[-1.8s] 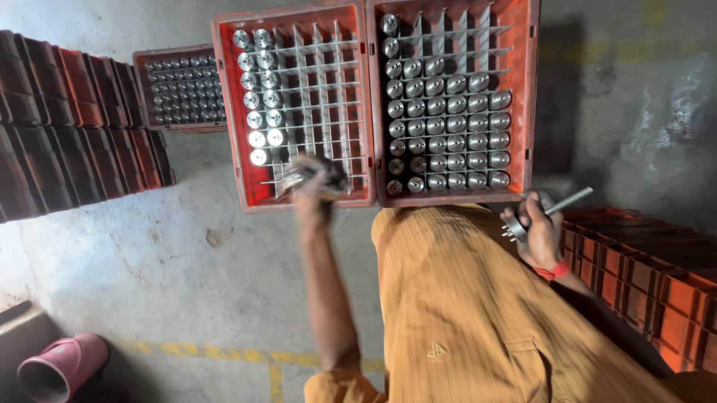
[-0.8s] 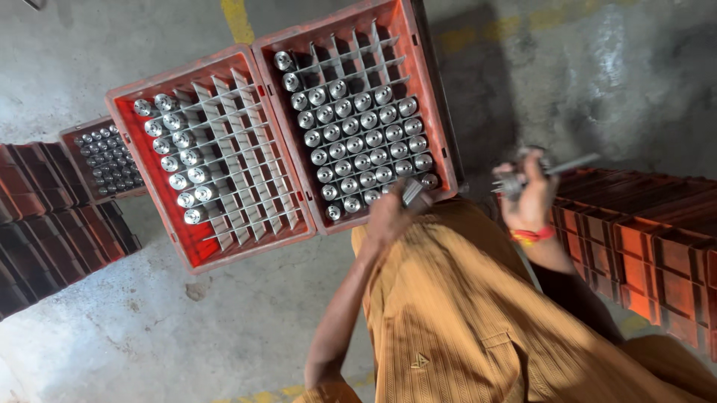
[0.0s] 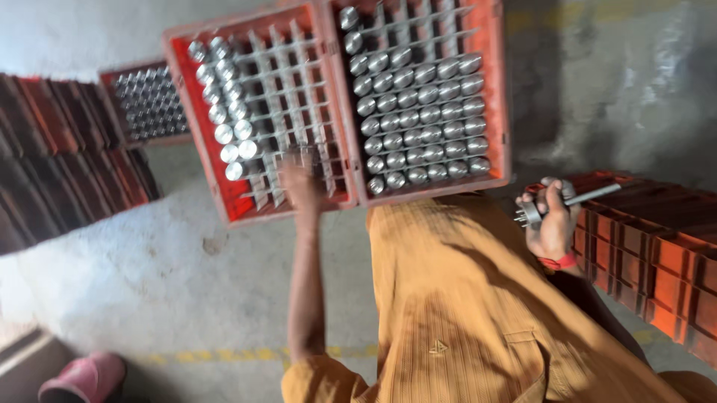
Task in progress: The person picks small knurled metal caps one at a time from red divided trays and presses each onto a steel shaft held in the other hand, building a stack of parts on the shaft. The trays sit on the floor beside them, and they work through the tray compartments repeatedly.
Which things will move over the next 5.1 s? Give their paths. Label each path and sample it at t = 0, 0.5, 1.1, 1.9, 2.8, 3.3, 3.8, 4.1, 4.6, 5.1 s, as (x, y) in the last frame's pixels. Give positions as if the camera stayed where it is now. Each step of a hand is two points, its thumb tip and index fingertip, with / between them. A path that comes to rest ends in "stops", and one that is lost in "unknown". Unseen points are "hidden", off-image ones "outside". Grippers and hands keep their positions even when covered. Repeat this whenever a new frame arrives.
steel pin gauge with long handle: (560, 204) (516, 190) (520, 179) (564, 192) (610, 208) (554, 217) (532, 201) (545, 206) (562, 187) (577, 200)
shiny steel cylinder: (234, 171) (235, 170) (419, 170) (502, 208) (372, 41) stops
shiny steel cylinder: (248, 149) (248, 149) (248, 149) (248, 149) (248, 149) (248, 149) (249, 145) (241, 152) (453, 156) (501, 200)
left hand: (315, 167)/(311, 145) (238, 172)/(223, 165) (433, 173)/(424, 164) (509, 228)/(501, 204) (360, 55)/(371, 22) (287, 156)/(270, 139) (256, 150)/(236, 136) (255, 154)/(229, 148) (473, 164)/(461, 168) (495, 211)/(499, 190)
right hand: (555, 180)/(544, 182) (506, 169)/(499, 175) (510, 157)/(501, 164) (557, 169)/(544, 171) (622, 182)/(612, 181) (553, 189)/(544, 193) (527, 176)/(516, 180) (539, 182)/(529, 186) (560, 161)/(547, 165) (564, 178)/(553, 179)

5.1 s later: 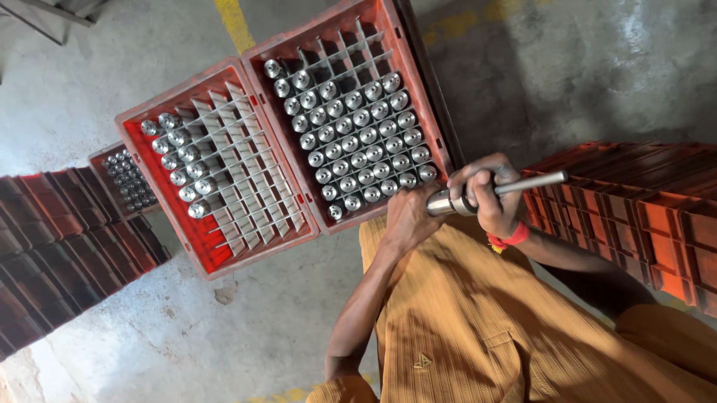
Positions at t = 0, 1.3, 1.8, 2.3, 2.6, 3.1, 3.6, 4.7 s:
steel pin gauge with long handle: (499, 190) (516, 199) (450, 174) (476, 187) (474, 178) (483, 181) (506, 175) (555, 172)
shiny steel cylinder: (441, 203) (284, 52) stops
shiny steel cylinder: (197, 209) (197, 209) (201, 203) (169, 280) (401, 214) (443, 209) (465, 208) (316, 71)
left hand: (446, 213)/(445, 191) (277, 190)/(263, 184) (219, 205)/(192, 199) (223, 247)/(207, 241) (418, 215)/(407, 202) (452, 223)/(443, 197) (472, 231)/(464, 211) (280, 169)/(267, 149)
right hand: (480, 172)/(473, 174) (512, 174)/(505, 178) (433, 156)/(430, 162) (462, 167)/(458, 173) (459, 155)/(452, 162) (461, 163)/(456, 167) (485, 164)/(478, 169) (561, 144)/(545, 147)

